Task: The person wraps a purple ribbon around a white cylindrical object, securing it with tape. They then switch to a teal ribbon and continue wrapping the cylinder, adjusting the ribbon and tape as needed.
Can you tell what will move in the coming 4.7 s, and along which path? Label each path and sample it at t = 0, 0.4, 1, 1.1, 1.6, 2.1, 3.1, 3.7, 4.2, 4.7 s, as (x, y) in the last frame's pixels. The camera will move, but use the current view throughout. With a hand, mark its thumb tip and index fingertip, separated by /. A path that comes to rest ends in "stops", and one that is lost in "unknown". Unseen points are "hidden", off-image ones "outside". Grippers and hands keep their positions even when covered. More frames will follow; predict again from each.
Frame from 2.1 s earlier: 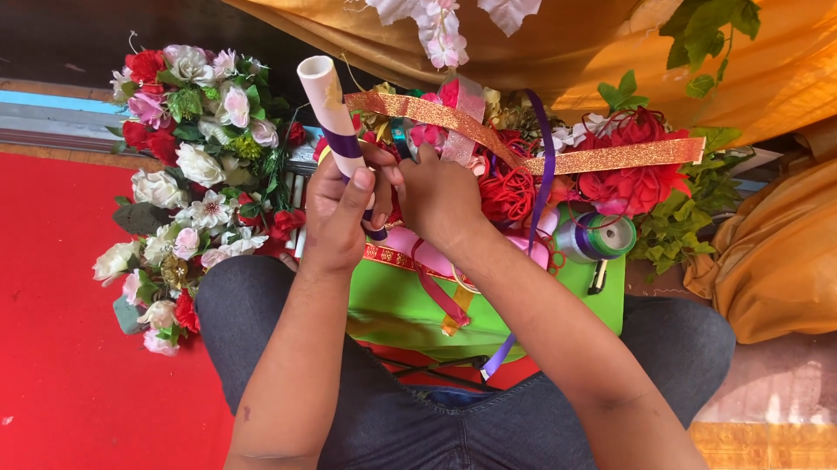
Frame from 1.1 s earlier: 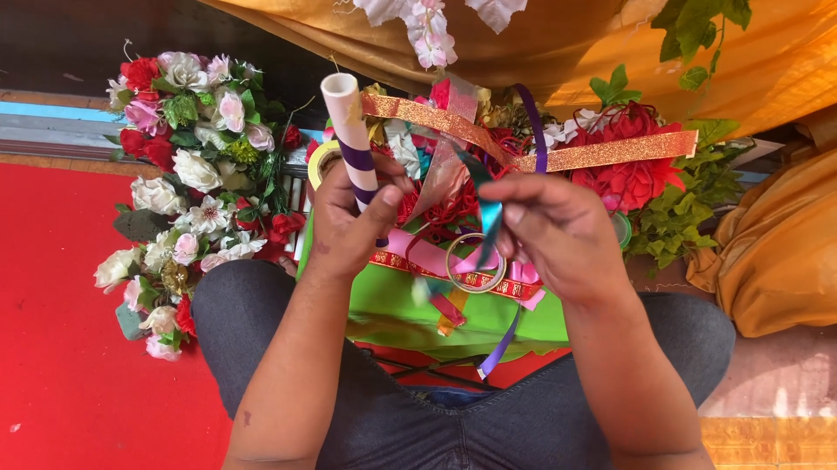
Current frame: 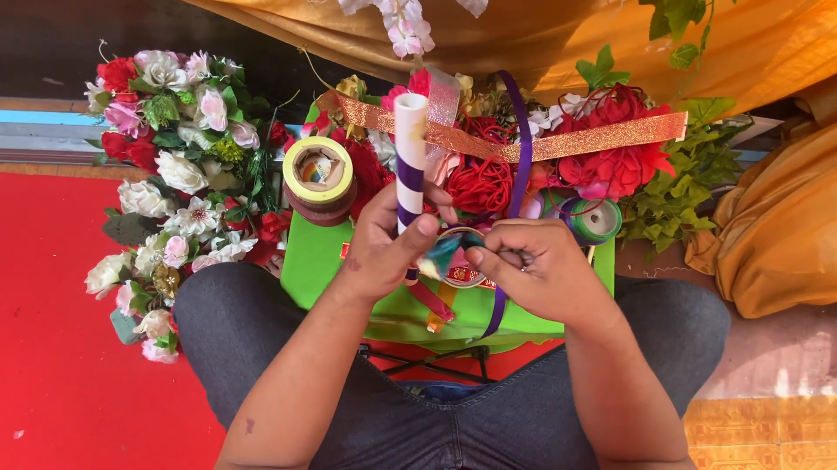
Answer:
white tube wrapped with purple ribbon: (411, 185) (382, 182) (440, 204) (425, 196) (425, 219) (426, 215) (471, 250) (455, 236) (450, 226) (455, 217)
teal ribbon strip: (451, 248) (478, 254) (475, 299) (480, 297) (443, 291) (433, 283) (408, 310) (401, 312) (402, 312) (442, 278)
left hand: (433, 218)/(446, 198) (422, 207)/(417, 191) (471, 238)/(456, 222) (465, 236)/(447, 217) (467, 239)/(463, 227) (457, 230)/(461, 226) (453, 244)/(474, 239) (477, 251)/(473, 241) (461, 237)/(458, 243) (462, 232)/(486, 243)
right hand: (467, 252)/(487, 277) (472, 262)/(495, 287) (476, 234)/(469, 221) (480, 234)/(470, 227) (471, 237)/(488, 223) (482, 228)/(481, 224) (489, 237)/(487, 238) (491, 235)/(494, 237) (473, 252)/(488, 237) (498, 227)/(494, 237)

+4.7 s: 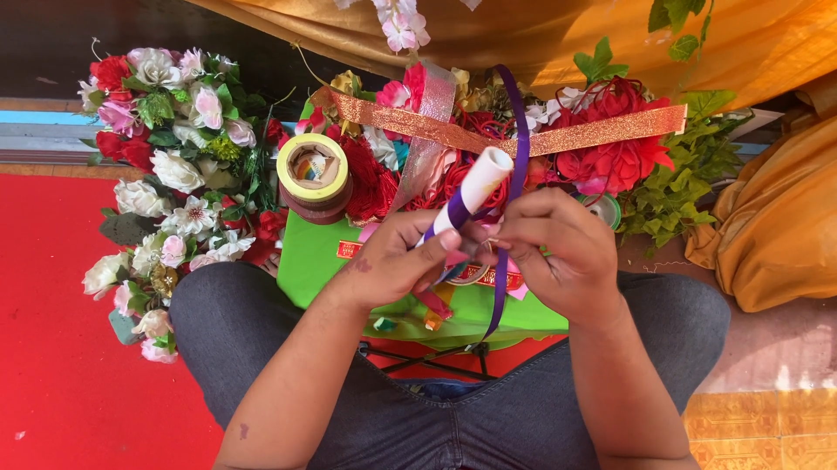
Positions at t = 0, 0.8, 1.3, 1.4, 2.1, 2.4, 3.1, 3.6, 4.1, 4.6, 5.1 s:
white tube wrapped with purple ribbon: (452, 215) (449, 217) (441, 208) (443, 210) (447, 231) (438, 223) (426, 203) (419, 203) stops
teal ribbon strip: (438, 278) (474, 240) (467, 245) (468, 245) (473, 251) (479, 246) (418, 303) (421, 306) (426, 302) stops
left hand: (459, 230)/(484, 242) (464, 234)/(467, 231) (457, 227)/(454, 245) (456, 229)/(459, 246) (459, 243)/(461, 240) (460, 235)/(467, 235) (464, 224)/(469, 223) (460, 222)/(466, 223) stops
right hand: (496, 225)/(492, 235) (489, 220)/(490, 220) (482, 225)/(484, 232) (481, 223)/(483, 231) (488, 214)/(495, 217) (485, 214)/(481, 222) (484, 222)/(475, 236) (475, 226)/(471, 236) stops

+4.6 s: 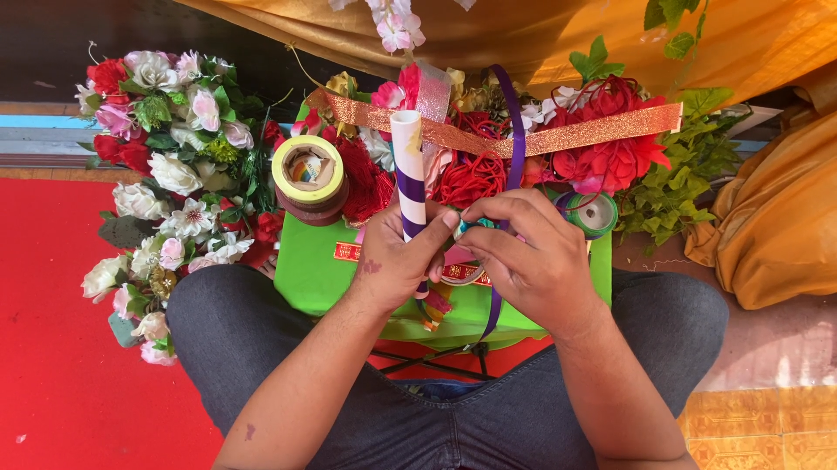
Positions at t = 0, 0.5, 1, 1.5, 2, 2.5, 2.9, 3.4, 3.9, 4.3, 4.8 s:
white tube wrapped with purple ribbon: (413, 204) (414, 204) (413, 194) (394, 188) (393, 198) (390, 191) (392, 196) (391, 201) (428, 222) (459, 241) (468, 247)
teal ribbon strip: (424, 303) (425, 303) (446, 229) (423, 249) (413, 256) (398, 278) (391, 287) (415, 279) (414, 312) (433, 326) (437, 326)
left hand: (453, 220)/(459, 223) (452, 219)/(458, 222) (437, 209)/(442, 209) (423, 203)/(428, 194) (433, 205)/(435, 179) (442, 208)/(433, 185) (438, 206)/(430, 196) (435, 207)/(428, 201) (451, 231)/(457, 225) (446, 234)/(465, 228) (445, 237)/(464, 234)
right hand: (473, 228)/(465, 241) (470, 228)/(464, 240) (497, 233)/(508, 229) (510, 217)/(523, 209) (489, 229)/(503, 219) (503, 263)/(519, 251) (460, 312)/(478, 298) (446, 361)/(460, 341) (471, 223)/(471, 220) (485, 226)/(481, 234) (478, 237)/(477, 240)

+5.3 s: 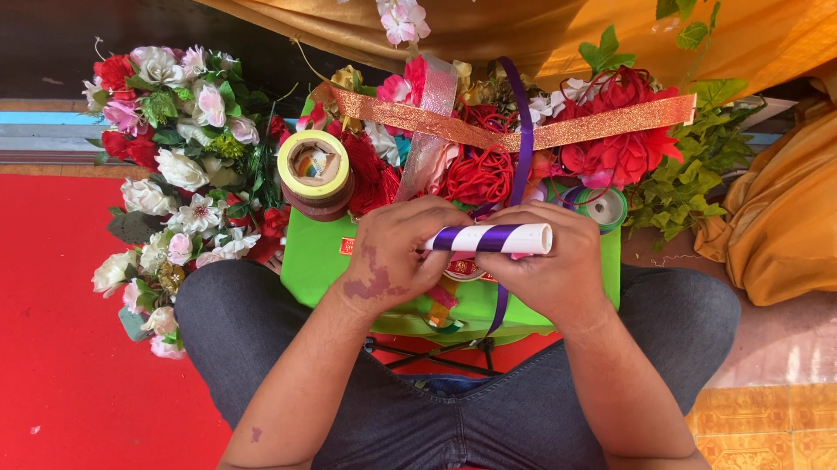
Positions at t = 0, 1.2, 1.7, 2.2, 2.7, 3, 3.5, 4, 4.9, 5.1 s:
white tube wrapped with purple ribbon: (471, 239) (477, 240) (466, 239) (447, 222) (448, 227) (473, 247) (459, 233) (466, 241) (456, 227) (448, 221)
teal ribbon strip: (445, 324) (445, 323) (443, 325) (471, 237) (351, 236) (341, 239) (351, 233) (352, 230) hidden hidden
right hand: (476, 233)/(487, 235) (486, 229)/(483, 225) (480, 243)/(491, 235) (496, 242)/(493, 241) (487, 219)/(495, 230) (484, 220)/(485, 226) (494, 215)/(490, 226) (483, 229)/(488, 228) (495, 229)/(493, 224) (491, 224)/(495, 219)

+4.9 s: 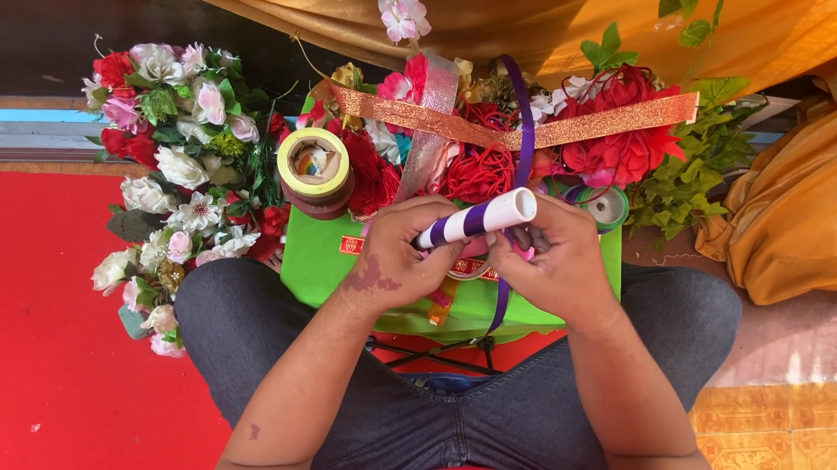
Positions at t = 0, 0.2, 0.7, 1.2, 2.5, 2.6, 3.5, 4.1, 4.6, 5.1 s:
white tube wrapped with purple ribbon: (456, 226) (449, 220) (465, 238) (453, 224) (449, 223) (447, 222) (434, 227) (446, 220) (443, 214) (426, 206)
teal ribbon strip: hidden hidden (389, 203) hidden hidden (475, 236) (400, 233) (349, 231) stops
left hand: (460, 233)/(471, 237) (453, 227)/(466, 228) (463, 230)/(476, 225) (456, 235)/(470, 236) (457, 235)/(461, 233) (455, 235)/(461, 238) (463, 226)/(467, 221) (454, 231)/(462, 230) (455, 228)/(458, 228) (448, 216)/(449, 213)
right hand: (496, 228)/(494, 222) (492, 222)/(496, 217) (491, 222)/(488, 221) (494, 229)/(493, 228) (497, 216)/(497, 222) (496, 218)/(497, 229) (488, 219)/(485, 222) (484, 221)/(488, 222) (477, 225)/(480, 220) (505, 199)/(502, 194)

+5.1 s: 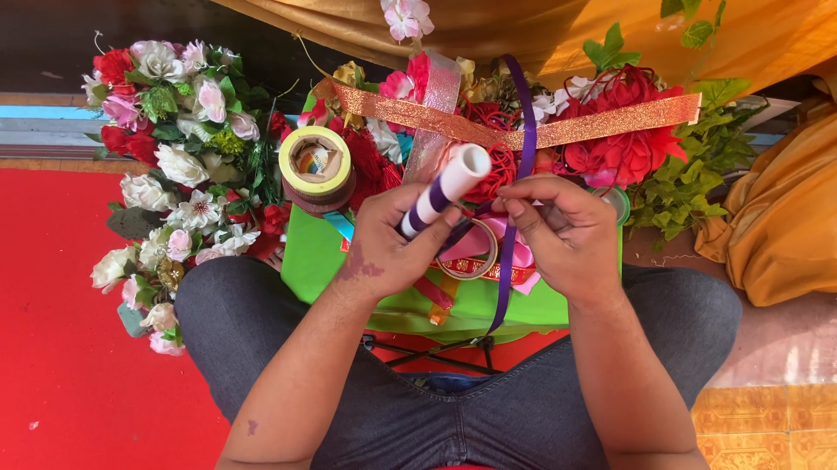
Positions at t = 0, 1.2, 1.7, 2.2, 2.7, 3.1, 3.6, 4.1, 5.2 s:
white tube wrapped with purple ribbon: (429, 205) (299, 181) (256, 184) (179, 187) (219, 179) (364, 174) (415, 206) (427, 217) (450, 226)
teal ribbon strip: (345, 227) (403, 201) (405, 225) (426, 154) (493, 144) (458, 175) (451, 246) (328, 253) (332, 238)
left hand: (451, 215)/(451, 212) (367, 178)/(362, 168) (325, 181)/(324, 171) (236, 152)/(234, 151) (296, 144)/(282, 141) (425, 180)/(402, 163) (455, 214)/(385, 111) (464, 222)/(465, 228) (458, 235)/(468, 234)
right hand: (508, 199)/(505, 194) (433, 348)/(432, 340) (442, 276)/(441, 235) (572, 172)/(593, 158) (653, 140)/(687, 146) (517, 230)/(551, 191) (459, 257)/(496, 214) (462, 235)/(484, 210) (490, 220)/(498, 230)

